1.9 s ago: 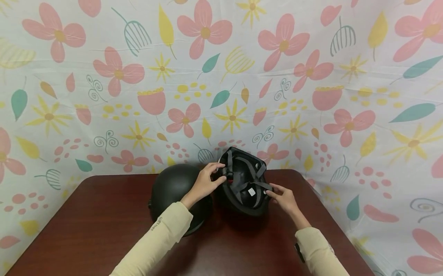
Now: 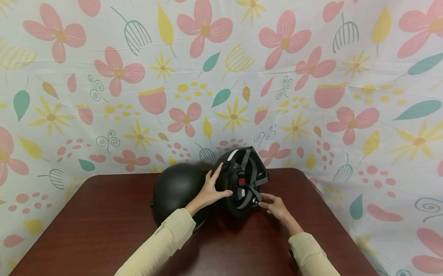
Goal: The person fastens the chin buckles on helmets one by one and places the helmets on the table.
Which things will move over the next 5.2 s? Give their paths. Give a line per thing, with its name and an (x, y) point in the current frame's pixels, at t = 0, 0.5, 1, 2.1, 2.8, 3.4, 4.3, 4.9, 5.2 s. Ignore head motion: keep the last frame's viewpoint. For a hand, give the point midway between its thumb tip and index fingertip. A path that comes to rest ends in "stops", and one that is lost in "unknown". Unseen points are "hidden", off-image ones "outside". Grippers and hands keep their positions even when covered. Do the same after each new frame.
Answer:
black helmet: (240, 182) (241, 183) (241, 183) (241, 185) (236, 186) (239, 185) (242, 187) (246, 189) (249, 189)
left hand: (234, 176) (237, 176) (237, 176) (237, 178) (237, 172) (239, 173) (238, 172) (242, 173) (244, 173)
right hand: (267, 199) (267, 184) (251, 165) (240, 163) (244, 157) (263, 157) (270, 162) (274, 164) (278, 164)

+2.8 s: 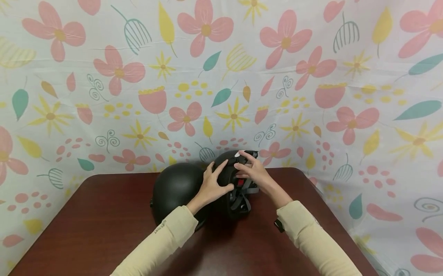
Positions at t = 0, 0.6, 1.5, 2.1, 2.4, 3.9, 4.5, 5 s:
black helmet: (236, 186) (239, 185) (242, 187) (246, 189) (249, 189) (249, 194) (249, 195) (249, 197)
left hand: (237, 172) (239, 172) (238, 172) (242, 173) (245, 173) (244, 181) (240, 181) (240, 183)
right hand: (245, 157) (263, 157) (270, 162) (274, 164) (278, 164) (277, 180) stops

